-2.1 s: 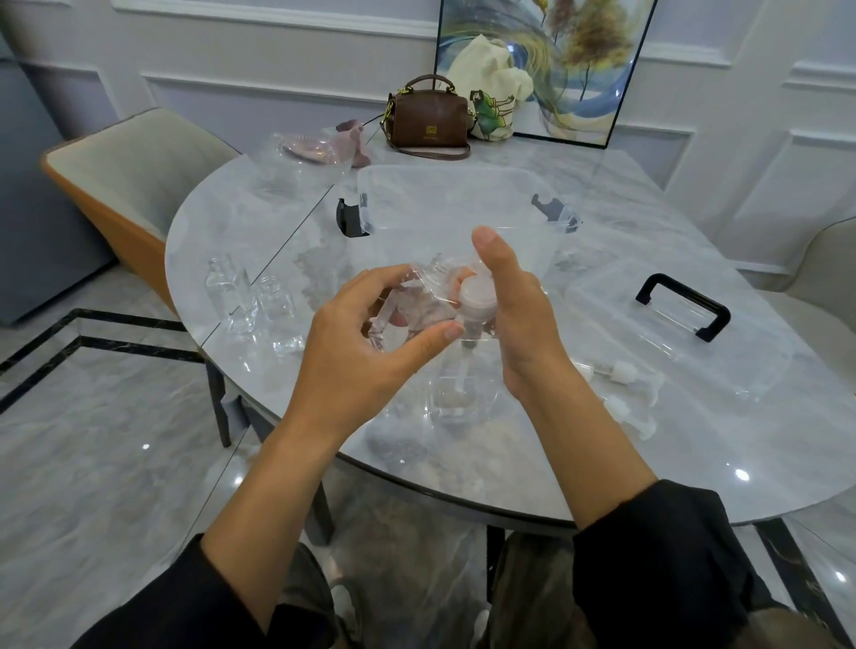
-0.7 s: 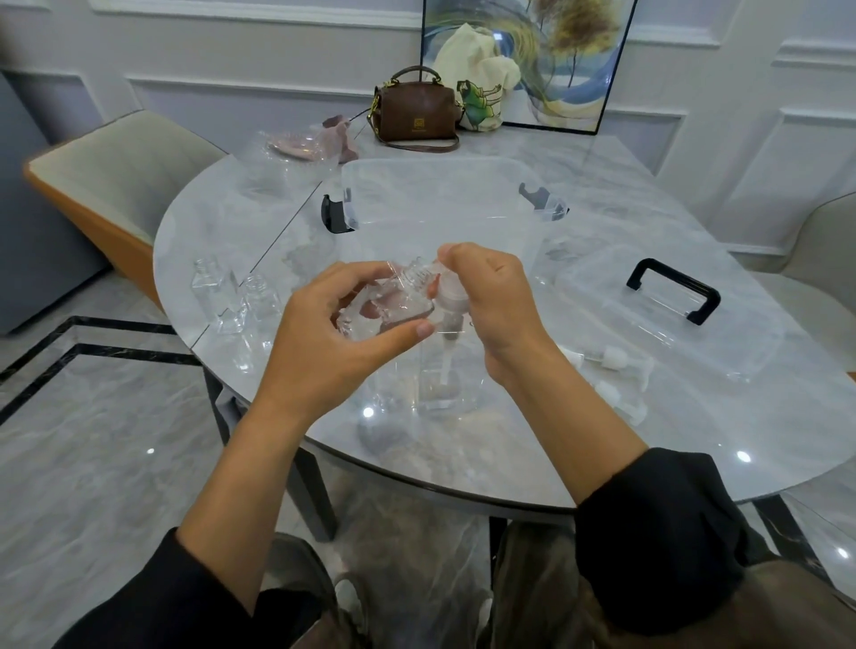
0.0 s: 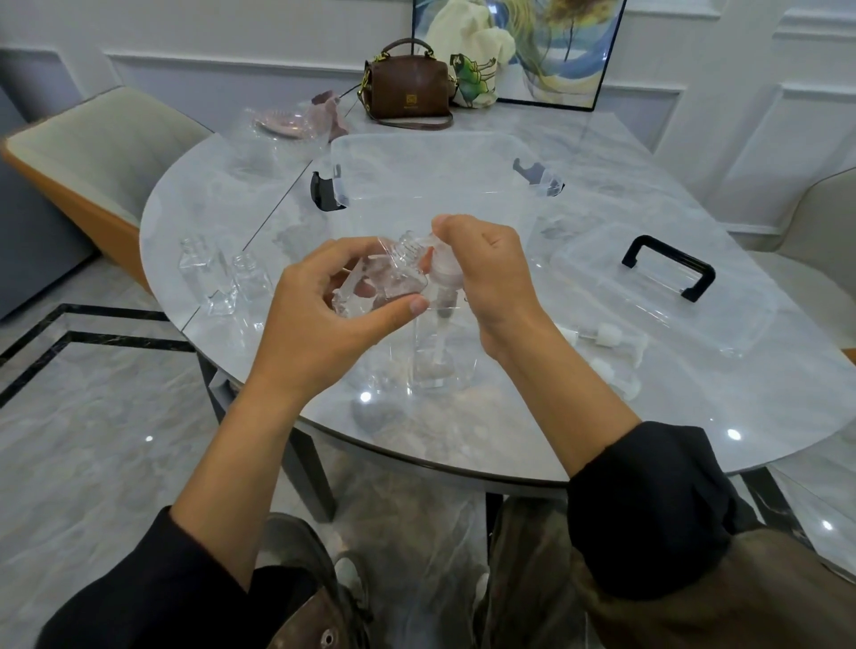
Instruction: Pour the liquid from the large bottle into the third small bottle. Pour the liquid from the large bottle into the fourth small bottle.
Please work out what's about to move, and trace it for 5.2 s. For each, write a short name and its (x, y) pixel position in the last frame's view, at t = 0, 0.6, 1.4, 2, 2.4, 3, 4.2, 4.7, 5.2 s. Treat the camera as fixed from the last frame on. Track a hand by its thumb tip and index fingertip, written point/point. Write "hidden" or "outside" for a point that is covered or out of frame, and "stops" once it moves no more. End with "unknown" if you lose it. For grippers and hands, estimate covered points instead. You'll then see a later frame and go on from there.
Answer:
small square clear bottle: (379, 280) (380, 275) (340, 328) (226, 345) (236, 326) (240, 310) (262, 278) stops
small round clear bottle: (379, 359) (379, 359) (379, 359) (379, 359) (379, 359) (379, 359) (372, 290) (359, 276) (367, 268)
large clear pump bottle: (441, 337) (440, 339) (438, 334) (430, 328) (433, 326) (439, 325) stops
left hand: (422, 294)/(390, 248) (424, 293)/(391, 245) (391, 346)/(351, 306) (282, 349)/(242, 321) (289, 324)/(237, 303) (292, 306)/(233, 294) (400, 305)/(350, 246) (382, 299)/(346, 252) (383, 296)/(337, 239)
right hand: (436, 227)/(428, 269) (433, 213)/(426, 269) (443, 190)/(424, 274) (452, 184)/(417, 271) (455, 187)/(422, 271) (456, 192)/(420, 274) (451, 193)/(421, 276) stops

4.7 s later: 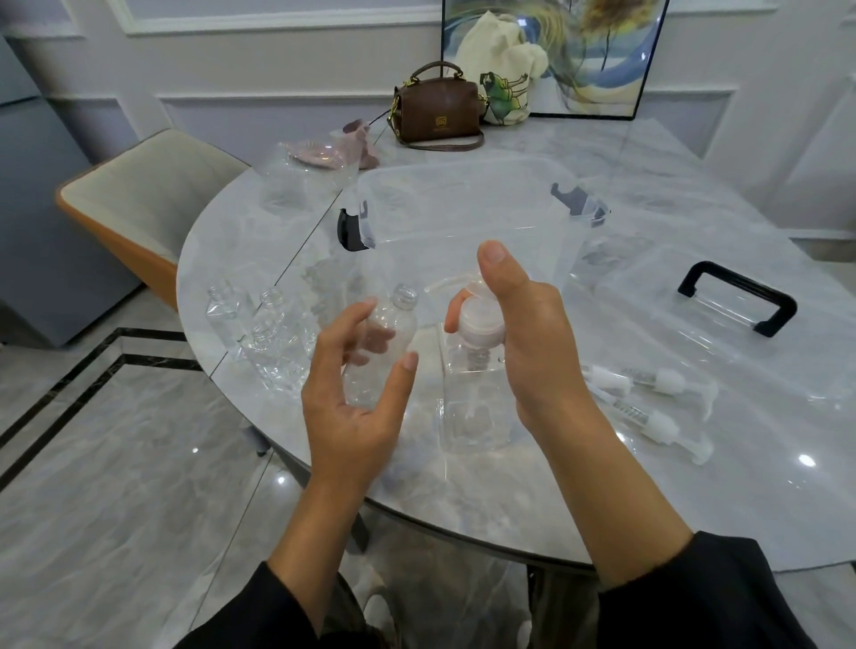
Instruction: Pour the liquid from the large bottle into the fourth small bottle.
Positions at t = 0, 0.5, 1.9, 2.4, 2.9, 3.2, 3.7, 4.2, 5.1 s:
left hand: (410, 352)/(370, 304) (410, 357)/(360, 294) (369, 356)/(323, 324) (362, 353)/(340, 335) (371, 355)/(349, 335) (349, 355)/(338, 331) (365, 354)/(355, 333) (362, 355)/(351, 334) (369, 353)/(355, 329)
right hand: (487, 243)/(453, 330) (481, 247)/(452, 330) (486, 247)/(450, 331) (473, 259)/(456, 326) (479, 249)/(451, 326) (468, 268)/(456, 314) (476, 249)/(452, 321) (469, 262)/(460, 318) (477, 243)/(450, 326)

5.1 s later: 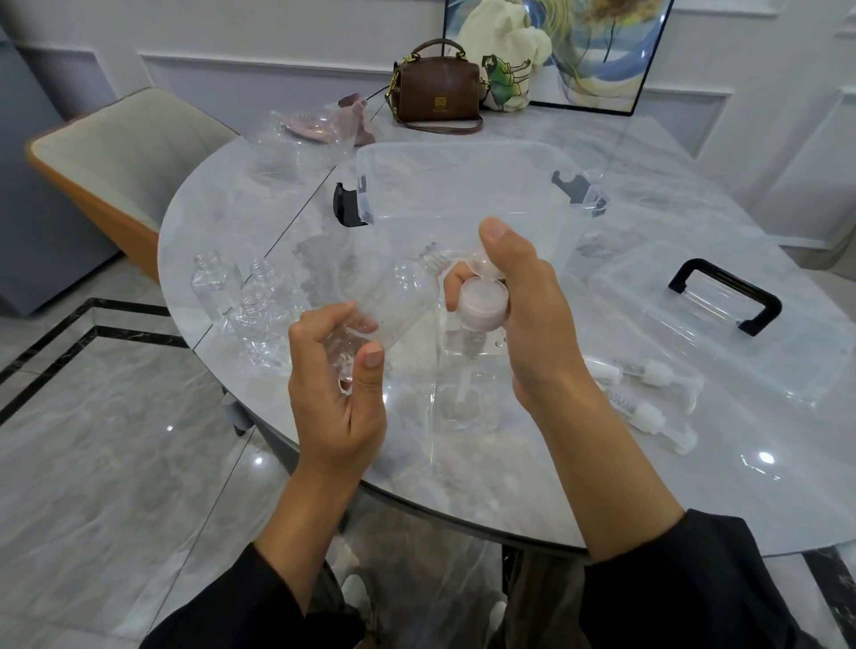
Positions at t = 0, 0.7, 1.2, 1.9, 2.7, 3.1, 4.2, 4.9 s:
small round clear bottle: (388, 308) (384, 307) (383, 309) (388, 301) (376, 310) (375, 317) (375, 318) (367, 315)
large clear pump bottle: (472, 369) (470, 372) (470, 374) (459, 380) (451, 387) (456, 386) (445, 395) (440, 392)
left hand: (367, 330)/(351, 306) (360, 331)/(350, 307) (356, 325)/(349, 309) (360, 326)/(358, 305) (336, 324)/(348, 297) (359, 331)/(354, 305) (347, 330)/(355, 312) (329, 280)/(348, 310)
right hand: (486, 221)/(451, 307) (478, 226)/(452, 310) (465, 250)/(467, 304) (477, 225)/(457, 271) (417, 249)/(435, 272) (422, 313)/(417, 263) (390, 336)/(422, 282) (387, 320)/(439, 298)

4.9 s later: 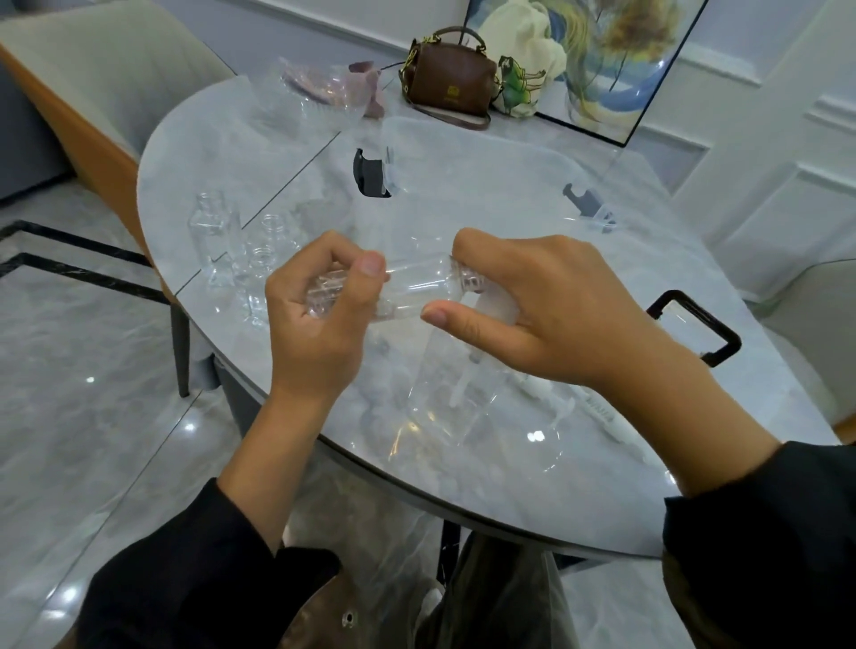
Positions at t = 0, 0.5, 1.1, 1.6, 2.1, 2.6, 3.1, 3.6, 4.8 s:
small round clear bottle: (397, 288) (400, 289) (405, 273) (402, 287) (400, 288) (407, 272) (404, 290) (406, 278) (408, 288)
large clear pump bottle: (463, 375) (468, 384) (476, 381) (470, 388) (468, 391) (477, 387) (469, 396) stops
left hand: (367, 244)/(377, 280) (368, 246)/(383, 286) (365, 215)/(387, 272) (366, 239)/(382, 293) (367, 239)/(380, 294) (370, 228)/(388, 288) (369, 251)/(384, 303) (371, 240)/(384, 290) (373, 250)/(384, 303)
right hand: (427, 295)/(470, 283) (429, 297)/(480, 285) (438, 275)/(478, 265) (430, 294)/(473, 285) (429, 291)/(476, 287) (437, 274)/(474, 264) (422, 322)/(472, 288) (427, 310)/(463, 266) (432, 316)/(455, 271)

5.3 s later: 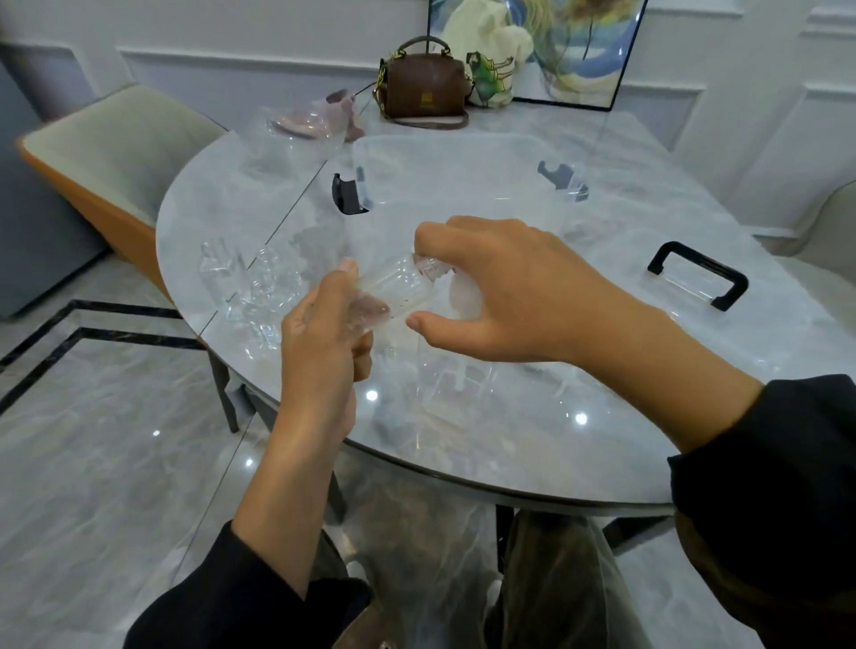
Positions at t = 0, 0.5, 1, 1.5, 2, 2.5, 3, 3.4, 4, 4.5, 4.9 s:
small round clear bottle: (387, 292) (384, 279) (387, 292) (384, 279) (387, 279) (389, 291) (382, 272) (386, 289) (385, 291) (391, 274) (391, 296)
left hand: (348, 262)/(369, 303) (346, 246)/(374, 297) (356, 263)/(374, 312) (349, 252)/(363, 291) (350, 254)/(365, 295) (353, 266)/(378, 307) (346, 246)/(362, 285) (348, 265)/(364, 302) (349, 266)/(363, 299) (349, 245)/(363, 285) (352, 269)/(368, 308)
right hand: (406, 318)/(428, 271) (399, 291)/(425, 252) (399, 304)/(427, 276) (395, 277)/(421, 262) (406, 295)/(428, 261) (414, 329)/(429, 269) (413, 309)/(427, 250) (412, 327)/(430, 273) (409, 321)/(426, 271) (425, 313)/(427, 252) (431, 348)/(422, 269)

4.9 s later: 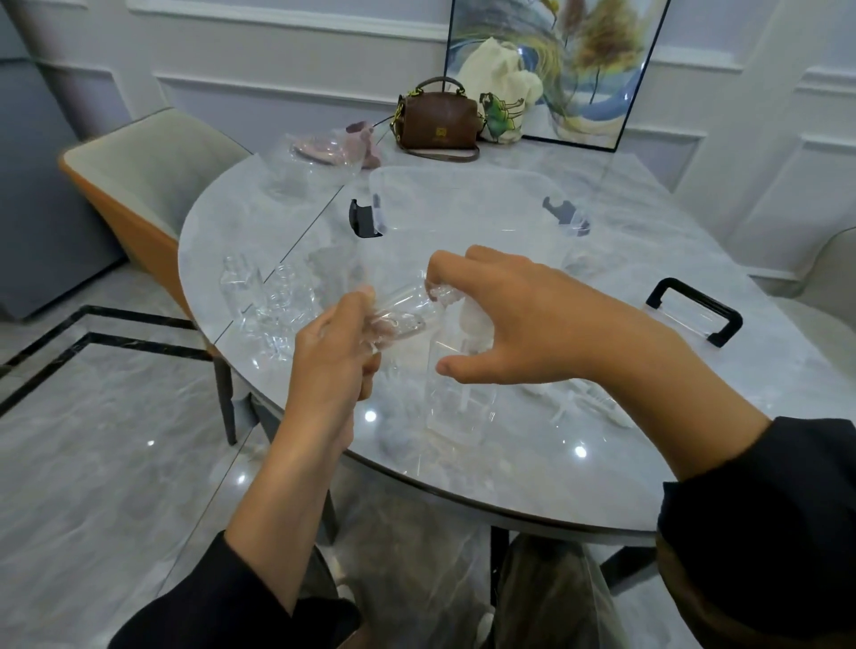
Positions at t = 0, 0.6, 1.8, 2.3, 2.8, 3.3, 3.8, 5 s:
small round clear bottle: (400, 314) (400, 304) (401, 304) (401, 307) (397, 292) (400, 304) (402, 299) (410, 299)
left hand: (365, 288)/(378, 325) (363, 280)/(369, 315) (367, 281)/(379, 314) (367, 273)/(377, 317) (365, 261)/(376, 301) (372, 275)/(377, 311) (368, 270)/(374, 307) (381, 271)/(403, 319)
right hand: (435, 366)/(431, 291) (432, 349)/(448, 286) (429, 338)/(449, 279) (428, 347)/(440, 285) (423, 314)/(441, 271) (424, 327)/(438, 283) (424, 323)/(445, 279) (431, 316)/(451, 285)

